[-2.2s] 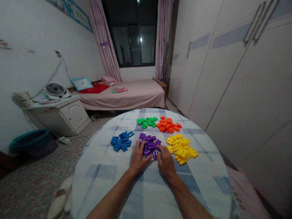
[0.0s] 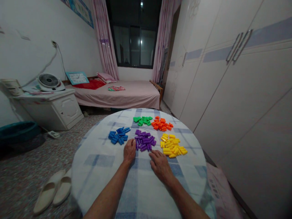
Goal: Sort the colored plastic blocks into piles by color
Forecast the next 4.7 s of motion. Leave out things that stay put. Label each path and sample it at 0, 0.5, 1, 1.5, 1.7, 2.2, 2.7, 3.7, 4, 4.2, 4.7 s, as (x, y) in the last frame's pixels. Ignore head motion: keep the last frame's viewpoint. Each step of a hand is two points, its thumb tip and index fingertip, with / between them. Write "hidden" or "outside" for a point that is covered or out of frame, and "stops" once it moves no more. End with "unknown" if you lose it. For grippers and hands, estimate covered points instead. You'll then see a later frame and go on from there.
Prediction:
pile of yellow plastic blocks: (172, 147) (172, 147) (170, 151) (160, 170) (154, 175) (141, 181) (142, 179) (144, 181) (143, 174) stops
left hand: (134, 140)/(137, 142) (159, 142)/(160, 138) (171, 139)/(171, 140) (167, 151)/(168, 153) (161, 155)/(163, 155) (144, 158)/(148, 159) (137, 149)/(136, 138) (139, 210)/(140, 175) (139, 189)/(139, 159) (137, 187)/(138, 158) (136, 147)/(134, 138)
right hand: (152, 161)/(148, 156) (180, 139)/(177, 137) (173, 142)/(170, 139) (169, 159)/(169, 152) (164, 161)/(164, 155) (150, 164)/(151, 156) (153, 152)/(155, 141) (153, 177)/(153, 156) (148, 171)/(148, 155) (149, 186)/(149, 159) (156, 147)/(158, 138)

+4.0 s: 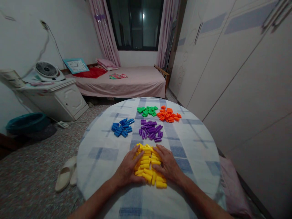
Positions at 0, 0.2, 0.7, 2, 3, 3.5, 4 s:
pile of orange plastic blocks: (168, 115) (168, 115) (168, 115) (168, 120) (174, 121) stops
left hand: (145, 182)/(144, 152) (143, 181)/(143, 151) (141, 139)/(138, 130) (140, 131)/(142, 130) (140, 131)/(142, 130) (140, 132)/(143, 131) (135, 128)/(136, 125)
right hand: (154, 165)/(153, 148) (155, 180)/(154, 153) (162, 139)/(164, 130) (161, 111)/(163, 111) (183, 115)/(182, 115) (178, 137)/(180, 130) (177, 140)/(178, 136)

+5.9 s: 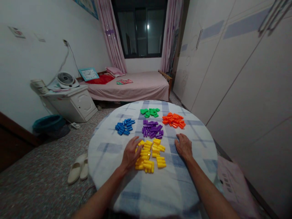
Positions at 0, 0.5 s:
left hand: (141, 147)/(143, 142) (133, 144)/(136, 142)
right hand: (177, 139)/(177, 136) (168, 142)/(167, 138)

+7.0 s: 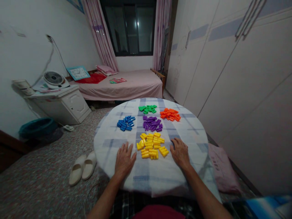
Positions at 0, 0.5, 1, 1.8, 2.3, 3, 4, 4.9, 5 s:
pile of yellow plastic blocks: (152, 146) (152, 146) (152, 146) (152, 144) (151, 133) (150, 131) (150, 120) (149, 122) (149, 122)
right hand: (172, 145)/(171, 140) (172, 145)/(171, 140) (172, 145)/(171, 140) (155, 160)/(156, 143) (150, 137)/(149, 132) (159, 135)/(160, 128) (152, 117)/(151, 115) (161, 133)/(162, 125) (157, 139)/(158, 128)

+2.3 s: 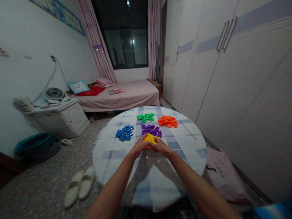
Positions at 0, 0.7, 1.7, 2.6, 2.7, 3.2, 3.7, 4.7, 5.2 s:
pile of yellow plastic blocks: (150, 141) (149, 139) (148, 128) (147, 130) (147, 130) (147, 130) (148, 127) (133, 109) (133, 109)
left hand: (151, 142)/(149, 134) (142, 148)/(139, 137) (152, 127)/(148, 120) (135, 151)/(134, 142) (134, 160)/(134, 148) (139, 149)/(141, 144) (144, 125)/(144, 122) unknown
right hand: (149, 145)/(148, 140) (158, 143)/(159, 135) (149, 125)/(148, 123) (160, 140)/(160, 133) (156, 147)/(156, 135) (153, 147)/(151, 142) (155, 136)/(152, 136) unknown

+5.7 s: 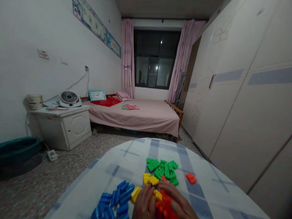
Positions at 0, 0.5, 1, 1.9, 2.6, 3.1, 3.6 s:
pile of orange plastic blocks: (166, 204) outside stops
pile of green plastic blocks: (163, 170) (161, 171) (156, 178) (162, 198) (164, 195) (162, 200) (179, 199)
left hand: (151, 199)/(154, 189) (151, 200)/(154, 189) (150, 198)/(152, 186) (150, 198)/(153, 187) (150, 198)/(152, 187) (147, 196)/(147, 184) (151, 198)/(155, 192)
right hand: (168, 191)/(160, 181) (159, 156)/(159, 153) (160, 183)/(156, 178) (167, 186)/(161, 182) (163, 177)/(159, 173) (142, 176)/(142, 179) outside/(158, 217)

